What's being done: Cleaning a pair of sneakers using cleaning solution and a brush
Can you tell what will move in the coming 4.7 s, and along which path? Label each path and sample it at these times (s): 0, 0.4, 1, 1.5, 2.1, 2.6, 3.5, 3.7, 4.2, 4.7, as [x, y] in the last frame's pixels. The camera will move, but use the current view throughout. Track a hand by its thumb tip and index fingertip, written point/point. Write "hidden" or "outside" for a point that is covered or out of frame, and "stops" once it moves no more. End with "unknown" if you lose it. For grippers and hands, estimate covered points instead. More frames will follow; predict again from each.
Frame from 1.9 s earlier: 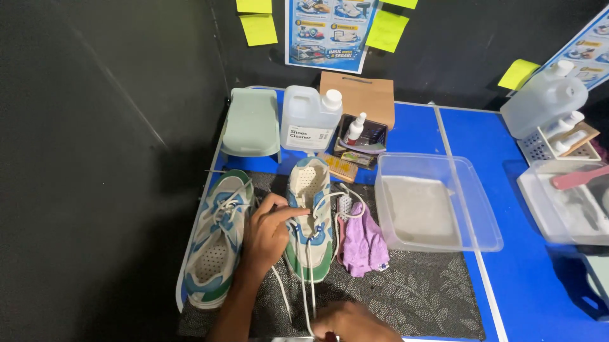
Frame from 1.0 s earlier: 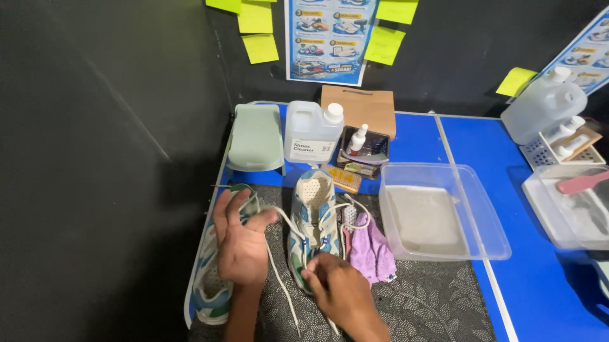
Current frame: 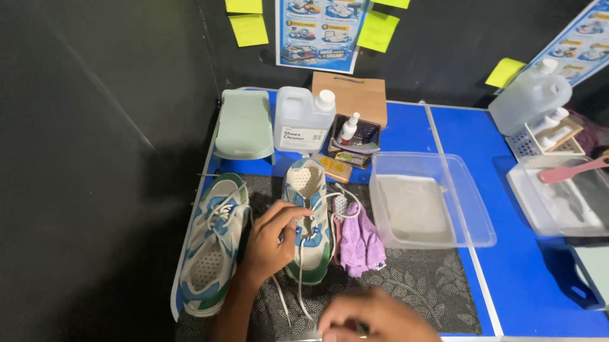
white shoelace: [302, 258] [286, 243] [287, 239] [295, 230] [317, 226] [326, 225] [329, 227] [329, 229] [334, 229] [332, 237]
left hand: [290, 221]/[310, 213] [295, 250]/[321, 226] [272, 211]/[281, 212] [254, 212]/[269, 214] [318, 244]/[319, 220] [323, 233]/[310, 232] [322, 238]/[307, 230] [322, 246]/[311, 231] [326, 241]/[308, 232] [321, 237]/[305, 234]
right hand: [322, 337]/[319, 334] [323, 238]/[306, 214] [314, 246]/[314, 240] [334, 227]/[333, 229] [327, 229]/[324, 227] [342, 223]/[336, 226] [350, 221]/[344, 217] [347, 238]/[339, 222] [354, 224]/[346, 225] [322, 237]/[320, 235]

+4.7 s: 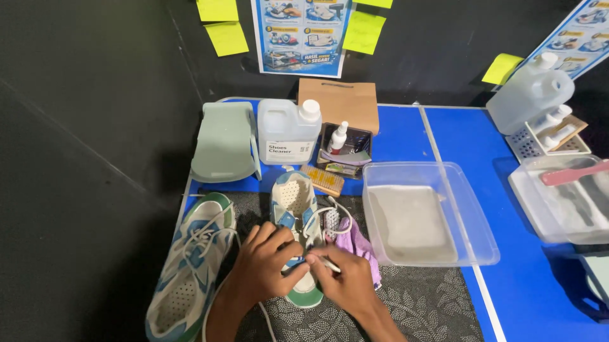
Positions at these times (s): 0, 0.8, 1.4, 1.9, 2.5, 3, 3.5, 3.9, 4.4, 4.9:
white shoelace: [322, 258] [317, 262] [337, 264] [332, 264] [316, 244] [312, 253] [323, 255] [319, 242] [339, 247] [314, 237]
left hand: [309, 260]/[291, 258] [296, 255]/[294, 259] [310, 258]/[299, 258] [302, 249]/[292, 255] [299, 249]/[286, 257] [305, 258]/[287, 262] [305, 255]/[295, 259] [289, 259]/[285, 256] [299, 263]/[287, 259] [304, 262]/[287, 258]
right hand: [311, 259]/[309, 256] [303, 269]/[305, 249] [374, 265]/[354, 268] [315, 262]/[327, 259] [312, 258]/[315, 257] [325, 262]/[320, 266] [349, 242]/[335, 260] [377, 241]/[362, 248] [366, 289]/[358, 285] [306, 260]/[304, 254]

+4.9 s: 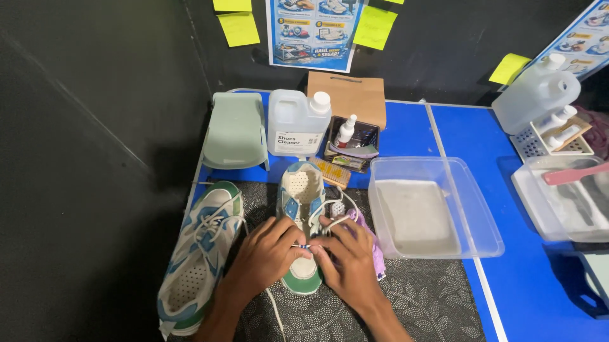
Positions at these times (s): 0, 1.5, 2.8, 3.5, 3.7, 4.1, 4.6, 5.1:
white shoelace: [324, 226] [329, 264] [328, 255] [330, 254] [331, 255] [332, 254] [341, 272] [325, 215]
left hand: [313, 250]/[296, 245] [313, 234]/[312, 234] [311, 238]/[310, 238] [317, 241]/[311, 238] [321, 244]/[319, 225] [321, 240]/[315, 237] [321, 236]/[316, 239] [319, 238]/[320, 229]
right hand: [315, 248]/[313, 242] [325, 214]/[324, 211] [338, 228]/[336, 196] [339, 280]/[339, 291] [344, 275]/[343, 305] [338, 306]/[340, 278] [307, 216]/[326, 203] [319, 141]/[328, 146]

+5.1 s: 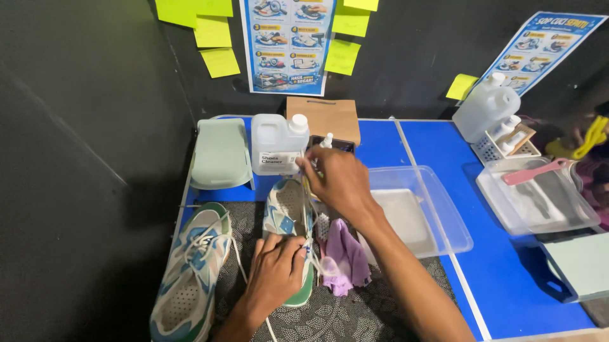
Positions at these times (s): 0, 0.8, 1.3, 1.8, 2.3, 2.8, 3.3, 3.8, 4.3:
white shoelace: [308, 228] [314, 253] [310, 233] [298, 218] [310, 191] [326, 166] [294, 181] [289, 146] [329, 163]
left hand: [304, 252]/[305, 243] [305, 249]/[304, 250] [301, 250]/[302, 247] [307, 251]/[302, 252] [318, 261]/[296, 255] [315, 256]/[301, 256] [314, 256]/[296, 238] [298, 253]/[305, 253] [311, 255]/[299, 257]
right hand: [298, 160]/[307, 165] [297, 230]/[310, 216] [299, 193]/[304, 194] [294, 226]/[298, 216] [329, 132]/[324, 133] [365, 90]/[361, 94] [290, 134]/[291, 140] [298, 128]/[295, 130] [360, 118]/[356, 118]

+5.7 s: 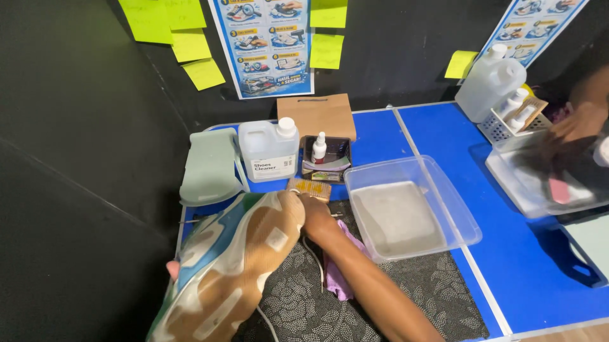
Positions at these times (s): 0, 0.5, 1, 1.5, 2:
white, blue and green sneaker: hidden hidden [275, 305] [253, 294] [257, 277]
white shoelace: [315, 256] [273, 178] [276, 174] [256, 204] [256, 204]
right hand: [291, 212]/[300, 207] [287, 173]/[276, 166] [273, 168]/[274, 165] [279, 264]/[243, 232] [277, 302]/[253, 230]

